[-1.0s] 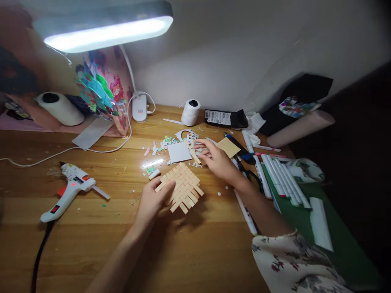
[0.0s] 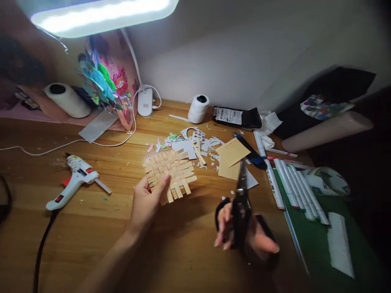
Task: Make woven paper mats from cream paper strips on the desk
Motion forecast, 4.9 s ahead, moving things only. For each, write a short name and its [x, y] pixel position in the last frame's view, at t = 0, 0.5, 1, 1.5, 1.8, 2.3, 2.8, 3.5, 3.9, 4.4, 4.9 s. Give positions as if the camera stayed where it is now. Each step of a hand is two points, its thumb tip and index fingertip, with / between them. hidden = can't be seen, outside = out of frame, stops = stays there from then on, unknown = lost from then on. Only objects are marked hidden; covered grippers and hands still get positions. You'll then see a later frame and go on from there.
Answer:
woven cream paper mat: [170, 173] [172, 180] [173, 180] [172, 180] [176, 182] [178, 184] [177, 184] [182, 190] [185, 192] [187, 186] [179, 181]
black scissors: [241, 210] [196, 225] [199, 223] [199, 222] [199, 224] [199, 224] [200, 221] [203, 219] [205, 219] [208, 213] [215, 206]
left hand: [171, 174]/[169, 170] [171, 178]/[171, 174] [173, 179]/[173, 174] [173, 178]/[172, 174] [176, 181]/[175, 177] [180, 183]/[178, 179] [180, 182]/[178, 178] [187, 188]/[185, 185] [189, 191]/[187, 190] [182, 182]/[191, 186] [182, 185]/[178, 183]
right hand: [281, 252]/[227, 226] [208, 243]/[187, 231] [212, 238]/[188, 227] [203, 231]/[194, 232] [211, 231]/[188, 231] [208, 229]/[189, 229] [206, 228]/[191, 228] [211, 218]/[193, 232] [213, 215]/[194, 238] [195, 207]/[192, 216] [220, 203]/[201, 208]

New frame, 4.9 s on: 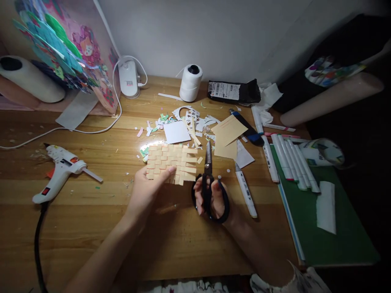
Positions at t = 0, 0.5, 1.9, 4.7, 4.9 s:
woven cream paper mat: [171, 164] [151, 156] [160, 162] [176, 169] [176, 170]
black scissors: [208, 185] [185, 213] [190, 208] hidden [200, 202]
left hand: [174, 167]/[171, 166] [159, 160]/[156, 157] [169, 165]/[166, 164] [182, 174]/[179, 175] [183, 175]/[180, 176]
right hand: [214, 182]/[195, 188] [196, 227]/[172, 218] [195, 215]/[179, 215] unknown

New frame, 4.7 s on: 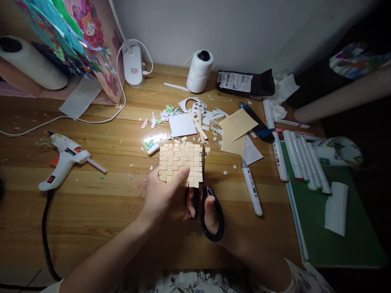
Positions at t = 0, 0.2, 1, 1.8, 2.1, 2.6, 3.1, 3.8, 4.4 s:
woven cream paper mat: [181, 163] [181, 163] [178, 160] [176, 153] [196, 165] [176, 151] [202, 100] [210, 100] [210, 100]
black scissors: hidden [205, 197] [208, 192] [205, 194] [233, 180] [241, 178] [310, 177] [305, 202] [315, 193]
cream paper sheet: [238, 125] [238, 125] [238, 125] [238, 125] [238, 125] [238, 125] [238, 125] [242, 118] [195, 124]
left hand: [188, 168]/[184, 169] [189, 169]/[185, 170] [183, 163]/[181, 162] [170, 154]/[177, 154] [193, 171]/[191, 165] [174, 153]/[174, 157] [210, 96]/[201, 110] [241, 122]/[234, 114] [194, 117]/[180, 115]

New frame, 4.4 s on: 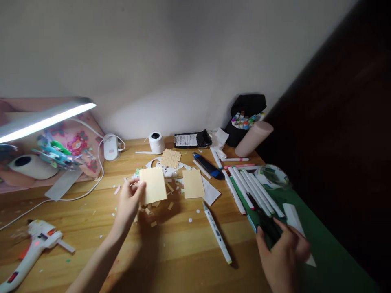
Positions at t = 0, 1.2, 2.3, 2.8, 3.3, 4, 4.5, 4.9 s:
black scissors: [268, 224] [270, 233] stops
white marker with yellow end: [217, 233] [195, 200] [210, 249] [191, 241] [192, 222] [194, 214] stops
white square card: hidden [144, 180] [158, 261] [165, 261] [153, 248] [158, 239] [163, 237] [162, 237]
cream paper sheet: [153, 185] [192, 183] [178, 247] [178, 247] [180, 246] [183, 238] [183, 239] [182, 242]
notched cream paper sheet: [193, 183] [210, 182] [228, 196] stops
left hand: [148, 182]/[143, 180] [146, 188]/[147, 191] [148, 264]/[150, 280] [143, 241]/[151, 227] [154, 236]/[153, 223] [158, 227]/[163, 221] [162, 229]/[167, 221] [162, 229]/[168, 222]
right hand: [259, 225]/[268, 220] [197, 199]/[189, 190] [191, 254]/[190, 247] [172, 254]/[178, 251] [185, 239]/[185, 217] [186, 222]/[183, 211] [185, 224]/[185, 211] [190, 218]/[185, 198]

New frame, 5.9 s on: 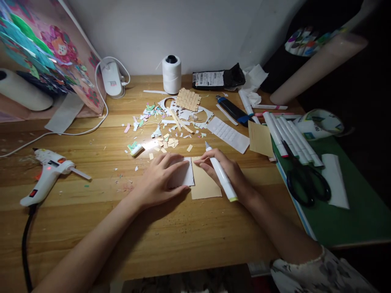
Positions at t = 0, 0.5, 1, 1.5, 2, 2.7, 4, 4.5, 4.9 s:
white marker with yellow end: [222, 174] [232, 171] [225, 169] [225, 169] [227, 169] [230, 169] [230, 169] [238, 160] [237, 159]
white square card: [180, 173] [181, 173] [180, 173] [180, 173] [180, 173] [181, 172] [181, 173] [181, 173] [179, 191]
left hand: [187, 186]/[192, 163] [187, 185]/[194, 165] [187, 186]/[193, 165] [187, 186]/[193, 165] [187, 186]/[193, 165] [187, 185]/[192, 165] [187, 185]/[193, 165] [175, 184]/[189, 169] [173, 204]/[191, 189]
right hand: [200, 165]/[201, 161] [206, 161]/[201, 152] [200, 163]/[202, 160] [200, 164]/[201, 161] [200, 167]/[202, 164] [202, 172]/[206, 173] [205, 179]/[208, 180] [213, 165]/[214, 169] [213, 165]/[215, 169]

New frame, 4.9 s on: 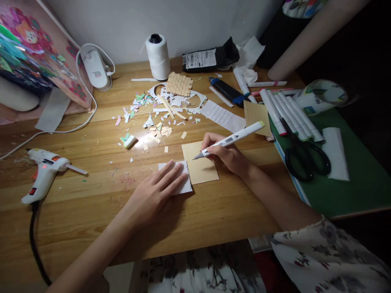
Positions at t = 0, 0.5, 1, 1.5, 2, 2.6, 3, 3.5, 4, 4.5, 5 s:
white marker with yellow end: [230, 140] [229, 141] [226, 147] [225, 152] [225, 160] [223, 163] [246, 132] [226, 146] stops
white square card: [175, 178] [177, 178] [177, 178] [177, 178] [177, 178] [177, 178] [179, 153] [177, 156] stops
left hand: [170, 191]/[187, 175] [174, 194]/[189, 176] [177, 194]/[191, 176] [177, 195]/[191, 176] [179, 194]/[191, 176] [180, 195]/[191, 176] [180, 169]/[192, 148] [180, 170]/[187, 150] stops
right hand: [206, 148]/[209, 153] [204, 150]/[206, 154] [199, 158]/[202, 159] [199, 164]/[201, 163] [202, 172]/[203, 172] [205, 180]/[204, 180] [218, 129]/[217, 137] [199, 143]/[200, 142] stops

